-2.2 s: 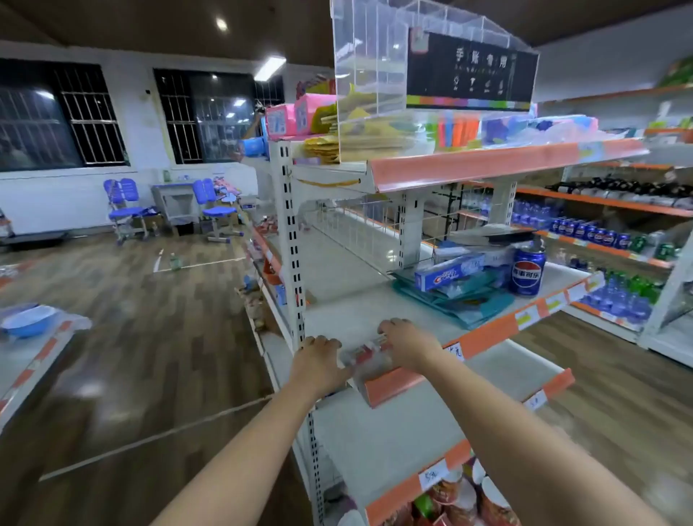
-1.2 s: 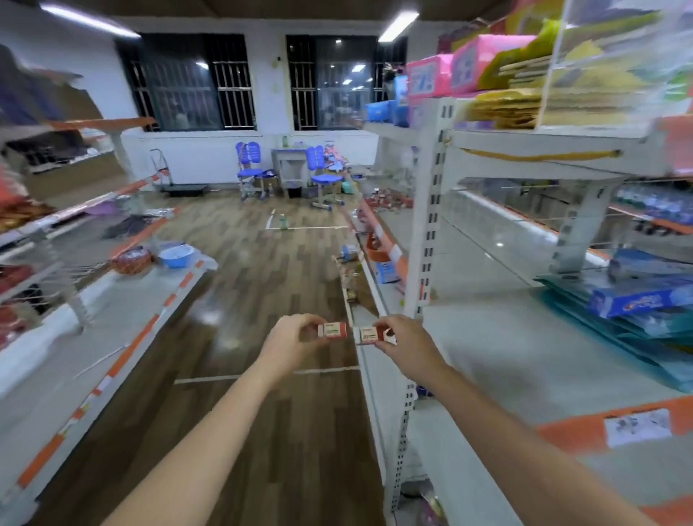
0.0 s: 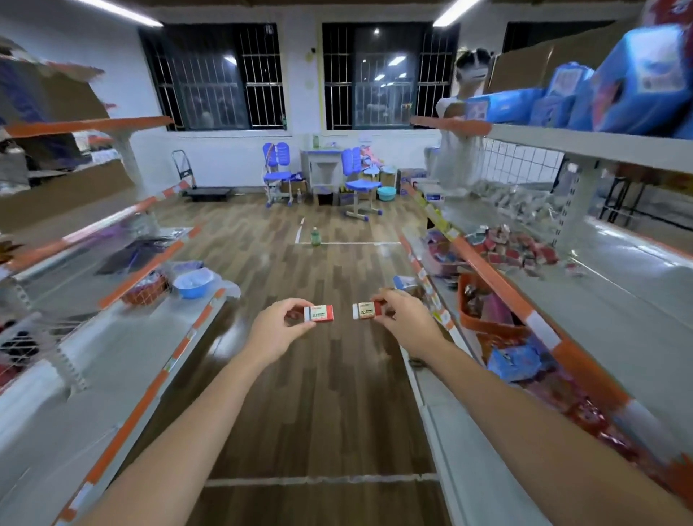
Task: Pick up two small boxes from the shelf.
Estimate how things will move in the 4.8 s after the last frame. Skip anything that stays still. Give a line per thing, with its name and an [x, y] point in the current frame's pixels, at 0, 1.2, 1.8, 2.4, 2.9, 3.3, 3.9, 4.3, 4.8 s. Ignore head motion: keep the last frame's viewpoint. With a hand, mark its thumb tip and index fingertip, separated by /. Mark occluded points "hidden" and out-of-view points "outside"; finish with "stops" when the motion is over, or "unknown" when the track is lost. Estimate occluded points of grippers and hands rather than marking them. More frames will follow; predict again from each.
small red and white eraser box: [366, 310] [350, 191] [368, 178] [397, 175] [418, 175] [416, 175] [415, 180] stops
small red and white eraser box: [318, 313] [336, 192] [356, 176] [387, 171] [410, 169] [417, 170] stops
left hand: [315, 323]/[315, 306] [334, 196]/[334, 189] [355, 179]/[355, 174] [386, 176]/[387, 170] [408, 174]/[410, 170] [416, 176]/[419, 172] [421, 178]/[423, 176] stops
right hand: [373, 315]/[371, 299] [353, 192]/[353, 188] [369, 180]/[369, 175] [398, 177]/[399, 174] [418, 176]/[420, 175] [415, 174]/[419, 175] [414, 178]/[418, 180] stops

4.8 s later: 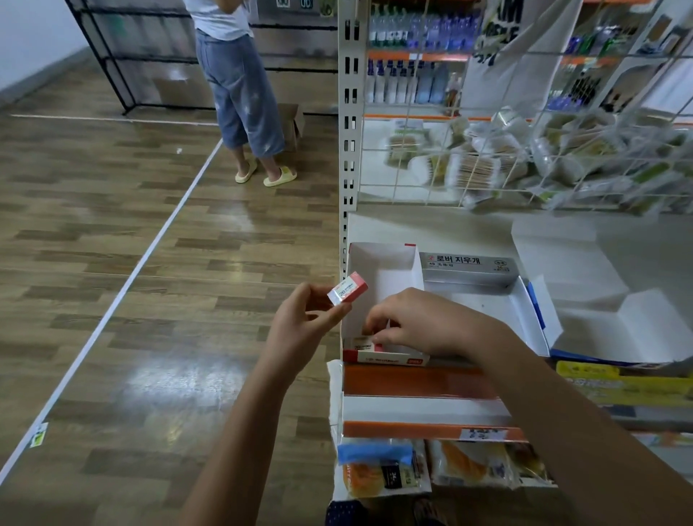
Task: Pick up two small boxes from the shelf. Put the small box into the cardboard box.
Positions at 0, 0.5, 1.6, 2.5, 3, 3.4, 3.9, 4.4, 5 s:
small red and white eraser box: [348, 290] [372, 299] [409, 340] [408, 339] [407, 348] [410, 348] hidden hidden hidden
left hand: [347, 305]/[339, 293] [366, 313]/[362, 291] [408, 342]/[408, 325] [410, 331]/[408, 327] [412, 340]/[410, 330] [446, 282]/[437, 280] outside outside outside
right hand: [367, 334]/[358, 329] [393, 308]/[388, 305] [417, 306]/[427, 316] [418, 306]/[428, 318] [417, 307]/[428, 320] [449, 296]/[447, 286] outside outside outside

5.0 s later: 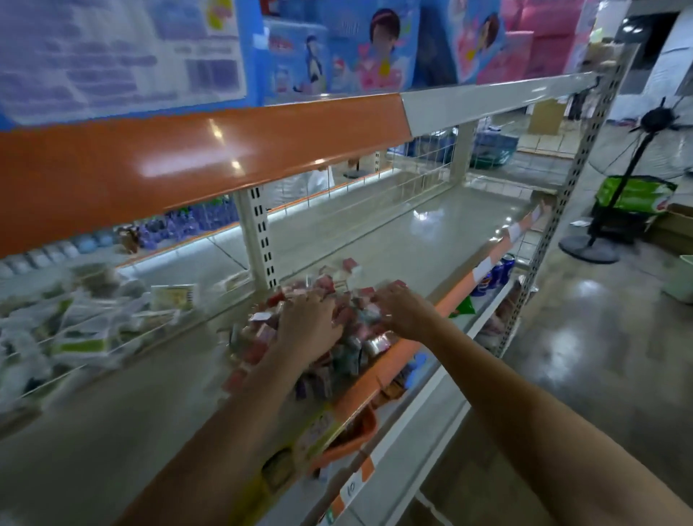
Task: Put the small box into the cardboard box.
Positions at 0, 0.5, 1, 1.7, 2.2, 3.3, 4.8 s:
small red and white eraser box: hidden hidden [360, 301] [361, 313] [303, 382] hidden hidden
small red and white eraser box: hidden hidden [390, 292] [389, 300] [340, 348] hidden hidden
left hand: [345, 319]/[329, 303] [352, 319]/[333, 310] [365, 300]/[351, 297] [376, 317]/[354, 306] [308, 389]/[294, 372] unknown
right hand: [376, 313]/[370, 293] [391, 315]/[380, 305] [379, 307]/[368, 296] [374, 301]/[372, 300] [332, 359]/[315, 350] unknown

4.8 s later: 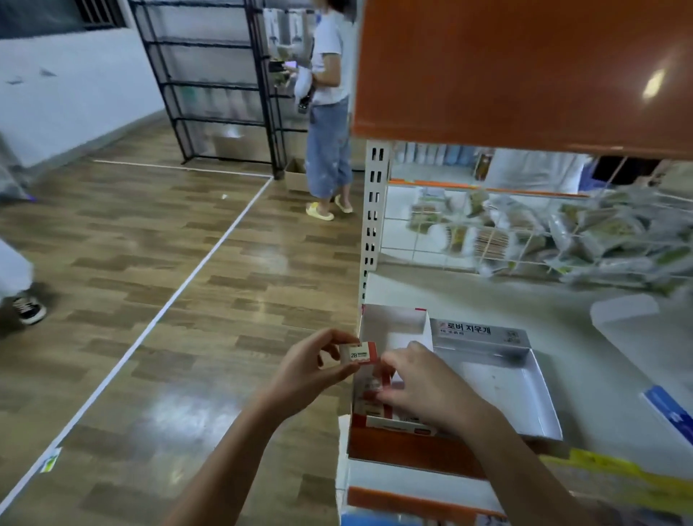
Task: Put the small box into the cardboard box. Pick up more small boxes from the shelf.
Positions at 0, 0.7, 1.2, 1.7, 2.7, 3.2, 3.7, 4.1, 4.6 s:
small red and white eraser box: [358, 352] [376, 357] [411, 383] [411, 389] [411, 397] stops
left hand: [356, 364]/[359, 342] [378, 368]/[382, 345] [423, 388]/[423, 365] [420, 388]/[412, 374] [429, 376]/[425, 359] [629, 384]/[626, 343] outside outside outside
right hand: [368, 386]/[373, 374] [402, 361]/[398, 349] [429, 369]/[449, 396] [430, 368]/[449, 401] [446, 359]/[448, 383] [643, 371]/[641, 332] outside outside outside

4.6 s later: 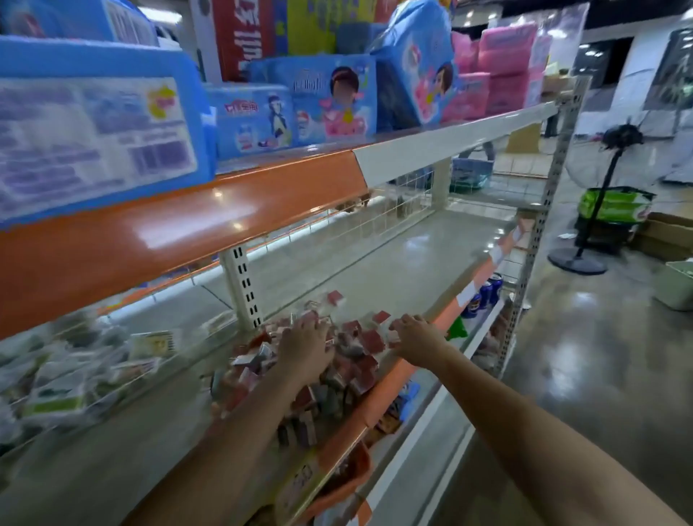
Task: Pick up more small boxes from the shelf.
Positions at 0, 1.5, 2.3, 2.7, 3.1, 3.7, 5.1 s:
left hand: [333, 344]/[324, 321] [193, 450]/[176, 444] unknown
right hand: [396, 337]/[393, 324] [227, 426]/[210, 407] unknown

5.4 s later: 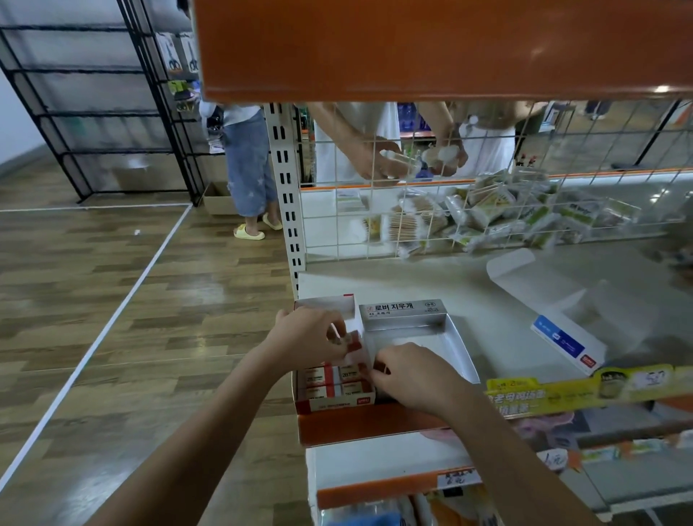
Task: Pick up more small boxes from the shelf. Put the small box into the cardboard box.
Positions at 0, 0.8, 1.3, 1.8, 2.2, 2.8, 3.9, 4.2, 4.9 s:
small red and white eraser box: [349, 342] [347, 354] [348, 357] hidden hidden hidden hidden hidden hidden
small red and white eraser box: hidden hidden hidden hidden hidden hidden outside outside [681, 381]
left hand: [354, 340]/[346, 331] [355, 342]/[346, 339] [362, 322]/[358, 314] [560, 311]/[553, 304] outside outside outside outside [689, 402]/[669, 371]
right hand: [362, 366]/[385, 383] [363, 364]/[381, 380] [369, 350]/[388, 368] [574, 322]/[567, 308] outside outside outside outside outside

